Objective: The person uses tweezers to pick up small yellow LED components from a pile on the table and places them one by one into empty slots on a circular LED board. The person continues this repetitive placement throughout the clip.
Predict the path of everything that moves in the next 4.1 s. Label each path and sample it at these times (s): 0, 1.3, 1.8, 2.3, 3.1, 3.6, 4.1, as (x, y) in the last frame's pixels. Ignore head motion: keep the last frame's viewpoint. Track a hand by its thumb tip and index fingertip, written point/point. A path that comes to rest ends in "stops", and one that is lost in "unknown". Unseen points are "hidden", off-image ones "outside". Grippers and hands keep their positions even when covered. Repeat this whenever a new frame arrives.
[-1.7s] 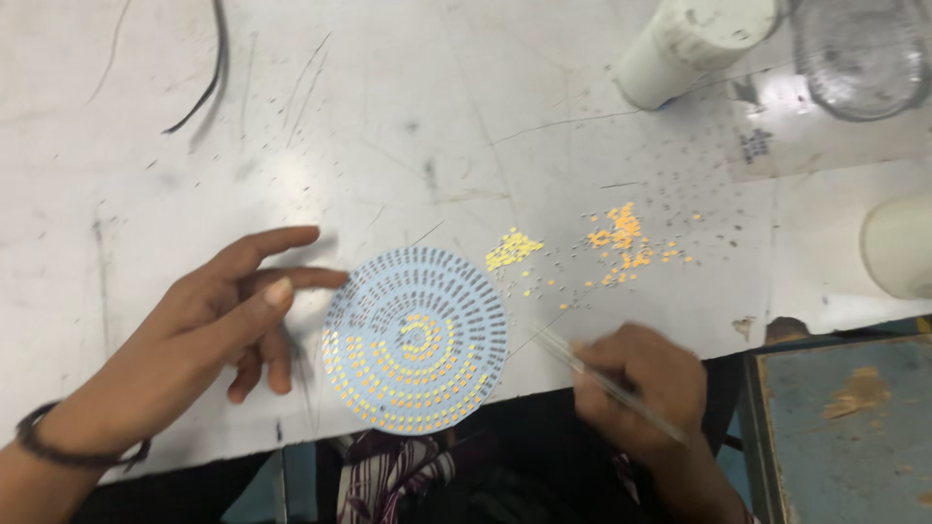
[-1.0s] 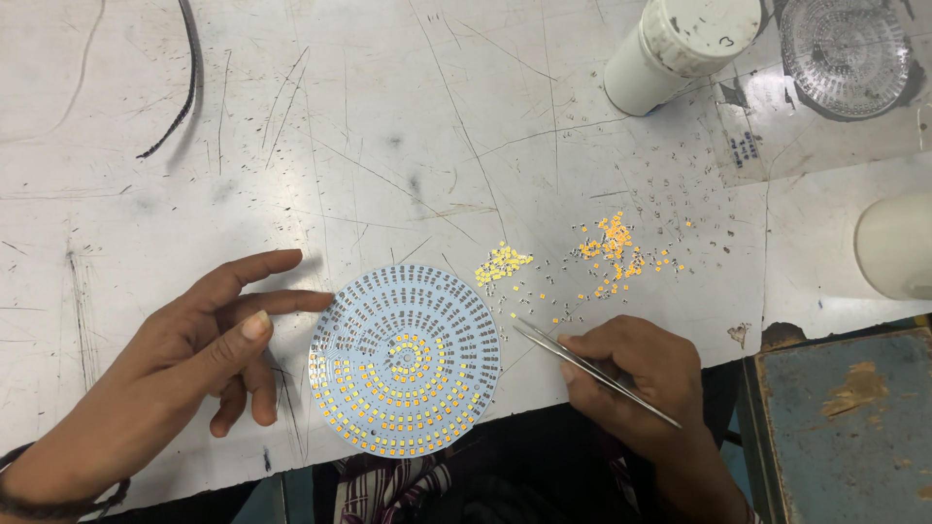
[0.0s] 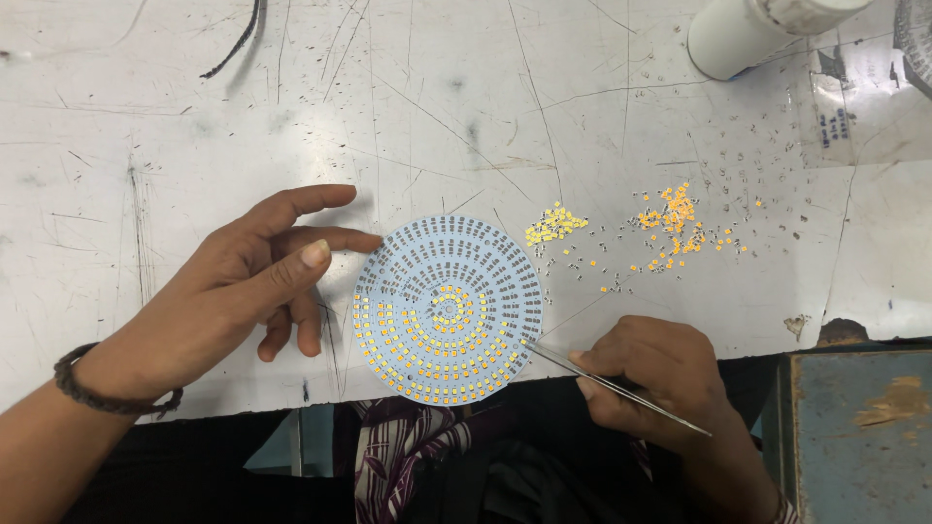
metal tweezers: (617, 387) (661, 310) (663, 317) (643, 356) (610, 333) (683, 289) (688, 303)
small yellow LED chip: hidden (576, 252) (576, 252) (538, 328) (508, 318) hidden hidden
right hand: (583, 384)/(587, 365) (629, 305)/(632, 277) (628, 309)/(630, 285) (613, 364)/(609, 342) (582, 346)/(571, 324) (635, 273)/(635, 249) (655, 297)/(653, 268)

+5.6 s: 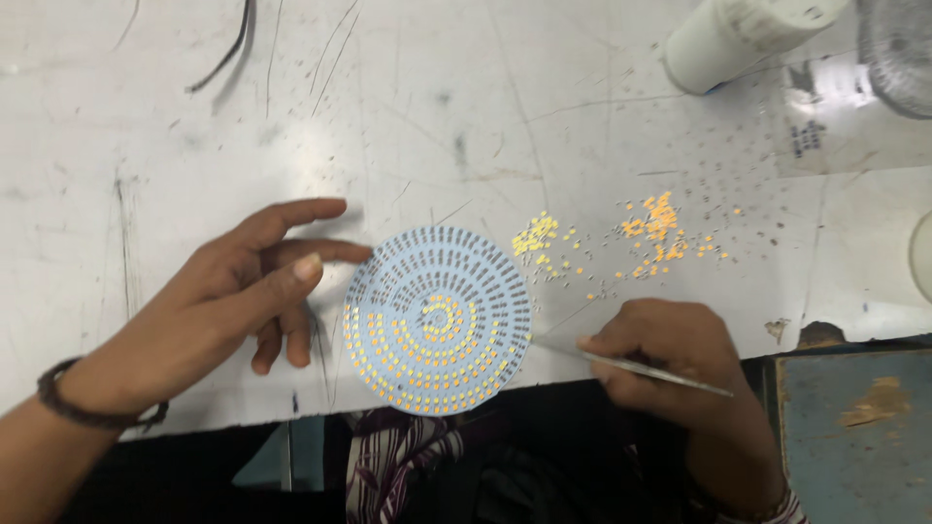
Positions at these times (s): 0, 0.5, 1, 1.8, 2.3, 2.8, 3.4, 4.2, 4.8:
metal tweezers: (633, 367) (609, 370) (619, 368) (640, 309) (614, 343) (614, 361) (645, 315) stops
small yellow LED chip: (533, 338) (512, 344) hidden hidden hidden hidden hidden hidden hidden
right hand: (600, 369)/(595, 350) (577, 376)/(577, 356) (585, 370)/(581, 346) (608, 304)/(610, 278) (593, 361)/(584, 340) (582, 370)/(579, 350) (611, 309)/(612, 288) stops

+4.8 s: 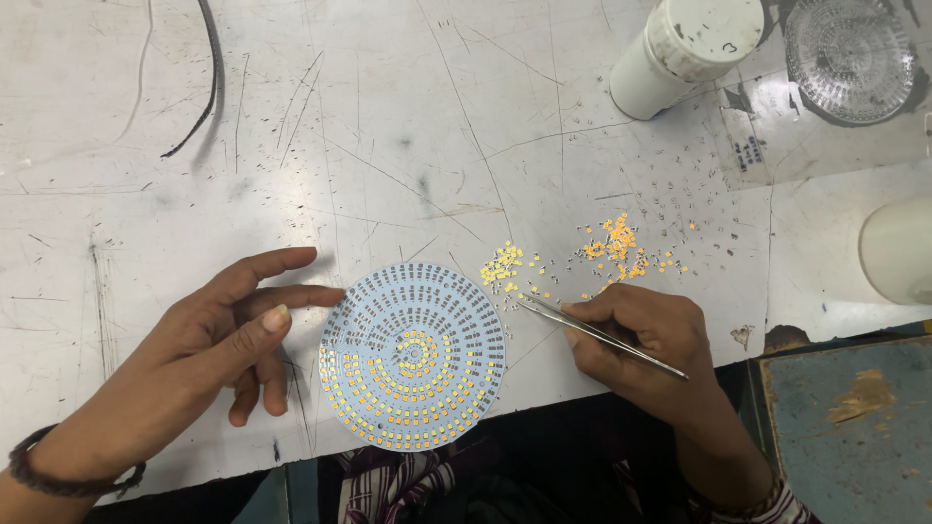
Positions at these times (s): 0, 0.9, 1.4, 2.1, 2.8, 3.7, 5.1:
metal tweezers: (603, 336) (586, 370) (608, 322) (599, 357) (595, 349) (593, 320) (573, 358)
small yellow LED chip: (520, 295) (492, 362) hidden hidden hidden hidden hidden
small yellow LED chip: hidden hidden hidden hidden hidden (509, 289) (478, 356)
right hand: (573, 333)/(574, 309) (559, 382)/(552, 365) (577, 322)/(576, 301) (571, 365)/(564, 344) (567, 357)/(562, 335) (562, 323)/(560, 296) (551, 376)/(543, 356)

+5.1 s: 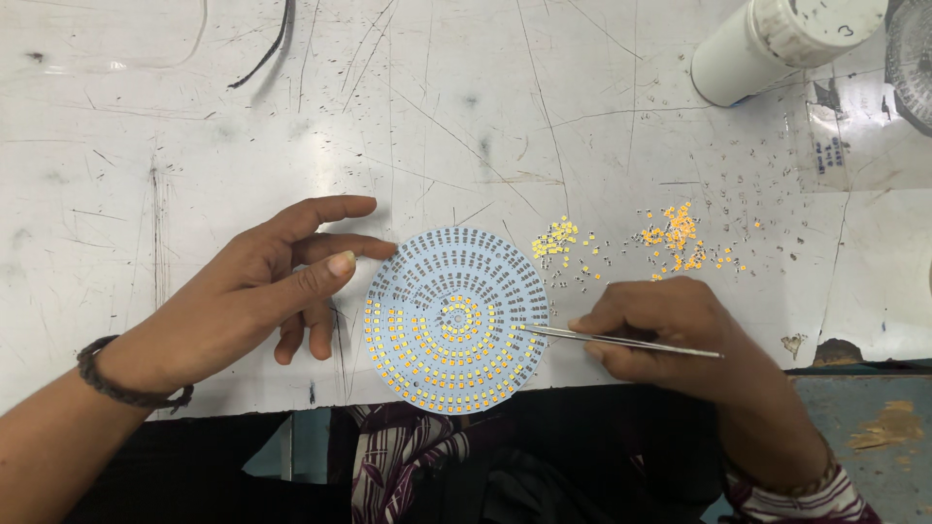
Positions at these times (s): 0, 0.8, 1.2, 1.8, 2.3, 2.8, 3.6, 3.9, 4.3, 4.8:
metal tweezers: (620, 341) (615, 330) (783, 232) outside (867, 209) (858, 253) (689, 372) (709, 348) (710, 372) (615, 432)
left hand: (341, 259)/(365, 207) (343, 261)/(366, 208) (341, 257)/(361, 204) (339, 250)/(345, 185) (356, 267)/(358, 187) (367, 267)/(364, 187) (363, 255)/(367, 194) stops
right hand: (596, 355)/(587, 335) (590, 345)/(576, 322) (789, 229)/(764, 232) outside (904, 241)/(885, 211) (846, 246)/(849, 221) (654, 354)/(659, 339) (668, 331)/(676, 313) (657, 354)/(668, 340) (580, 408)/(588, 392)

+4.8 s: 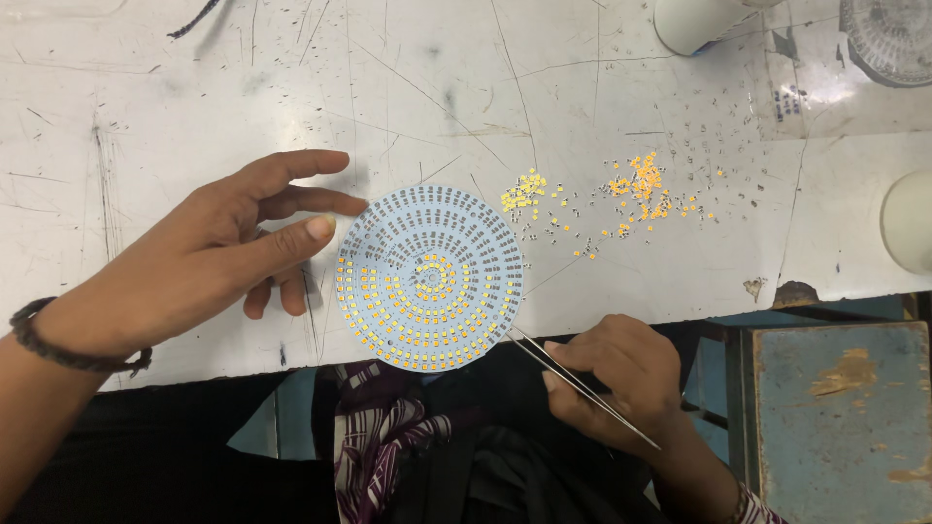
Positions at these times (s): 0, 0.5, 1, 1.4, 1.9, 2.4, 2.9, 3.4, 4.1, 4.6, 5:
metal tweezers: (585, 389) (659, 356) (615, 357) (606, 352) (661, 347) (634, 338) (618, 340) (597, 306) (597, 349) (703, 331) (626, 346)
left hand: (323, 226)/(332, 163) (323, 219)/(323, 158) (326, 219)/(328, 159) (323, 218)/(329, 164) (323, 216)/(326, 162) (323, 219)/(328, 160) (326, 228)/(335, 167) (332, 232)/(337, 169) (313, 225)/(328, 162) (288, 211)/(276, 170) (289, 217)/(282, 174)
right hand: (552, 368)/(559, 351) (622, 326)/(634, 314) (579, 342)/(589, 318) (573, 343)/(580, 315) (624, 318)/(633, 307) (592, 319)/(593, 297) (583, 318)/(582, 317) (572, 306)/(573, 303) (570, 337)/(574, 338) (653, 308)/(665, 307) (579, 346)/(596, 333)

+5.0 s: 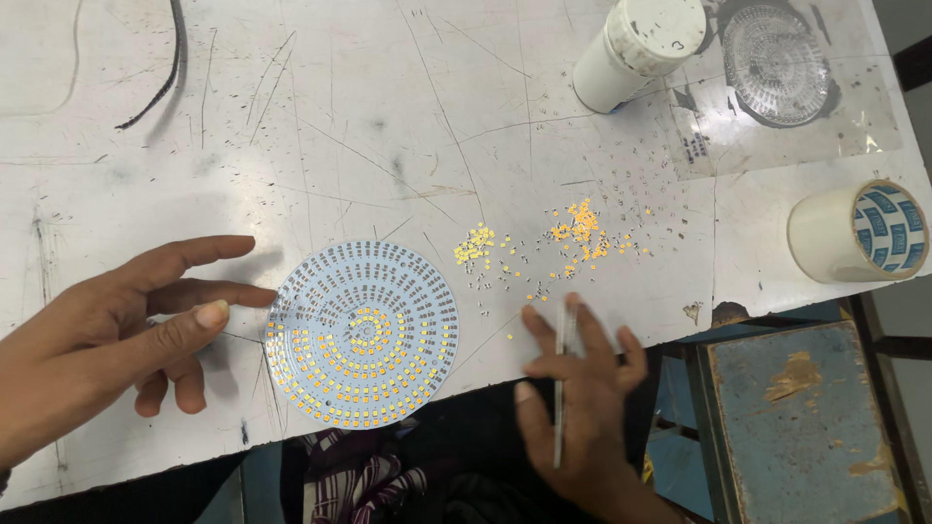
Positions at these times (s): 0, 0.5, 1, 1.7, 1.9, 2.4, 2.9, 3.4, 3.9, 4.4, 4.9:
metal tweezers: (559, 381) (561, 376) (604, 303) (588, 290) (578, 287) (595, 287) (622, 308) (597, 314) (629, 306) (607, 303) (610, 308)
left hand: (232, 295)/(224, 253) (246, 297)/(236, 251) (259, 297)/(240, 252) (256, 296)/(247, 251) (256, 298)/(244, 253) (254, 300)/(243, 254) (247, 295)/(242, 253) (241, 288)/(235, 254) (243, 287)/(237, 254) stops
right hand: (520, 387)/(531, 372) (520, 386)/(532, 356) (564, 311)/(569, 284) (572, 296)/(560, 282) (567, 286)/(545, 269) (554, 294)/(562, 288) (572, 317)/(589, 310) (559, 294)/(575, 307) (572, 309)/(599, 308) (580, 291)/(589, 302) (557, 303)/(583, 308)

